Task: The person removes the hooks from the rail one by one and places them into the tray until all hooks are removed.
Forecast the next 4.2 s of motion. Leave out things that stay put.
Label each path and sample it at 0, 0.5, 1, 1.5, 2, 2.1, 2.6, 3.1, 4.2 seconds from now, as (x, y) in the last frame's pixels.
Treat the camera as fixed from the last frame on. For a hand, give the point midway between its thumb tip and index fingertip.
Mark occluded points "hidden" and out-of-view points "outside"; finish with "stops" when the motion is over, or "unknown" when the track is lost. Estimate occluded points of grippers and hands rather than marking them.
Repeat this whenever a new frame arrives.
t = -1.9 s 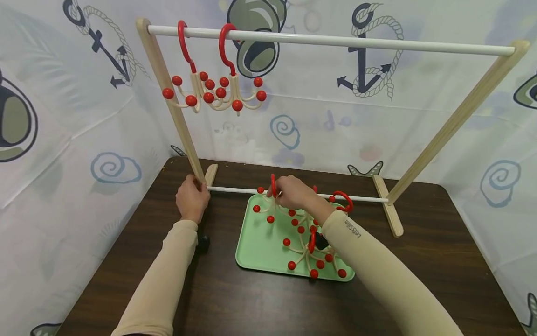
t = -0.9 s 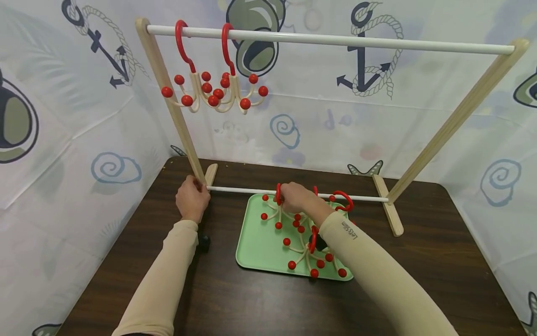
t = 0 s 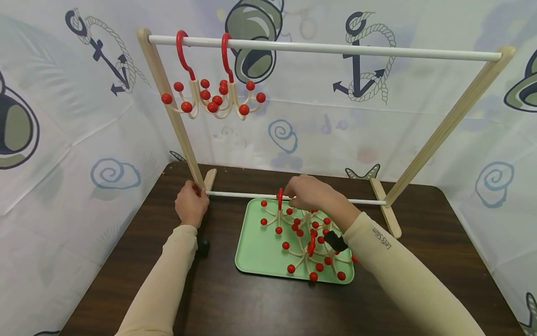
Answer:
red and cream multi-prong hook: (232, 91) (232, 91) (232, 91) (232, 91) (233, 90) (237, 89) (250, 81) (280, 85) (256, 221)
right hand: (279, 199) (262, 161) (236, 96) (227, 84) (225, 88) (228, 88) (241, 81) (268, 86) (243, 218)

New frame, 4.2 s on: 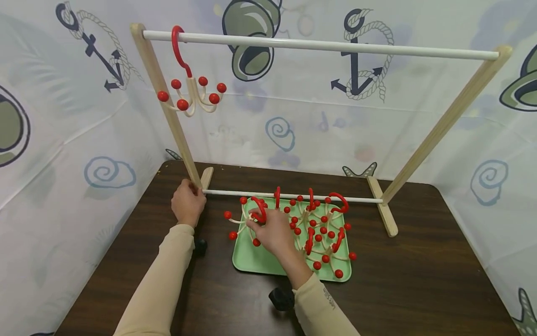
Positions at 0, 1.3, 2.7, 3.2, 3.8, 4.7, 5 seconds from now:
red and cream multi-prong hook: (191, 85) (191, 85) (191, 85) (191, 85) (190, 83) (209, 65) (232, 71)
right hand: (241, 217) (250, 222) (236, 167) (200, 94) (180, 81) (202, 65) (223, 75)

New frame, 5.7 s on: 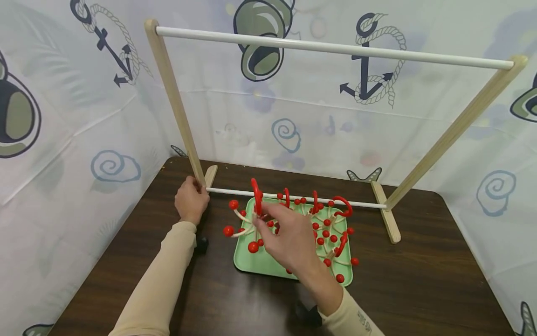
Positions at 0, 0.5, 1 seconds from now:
red and cream multi-prong hook: (256, 217) (264, 248) (266, 255)
right hand: (247, 214) (254, 251) (259, 248)

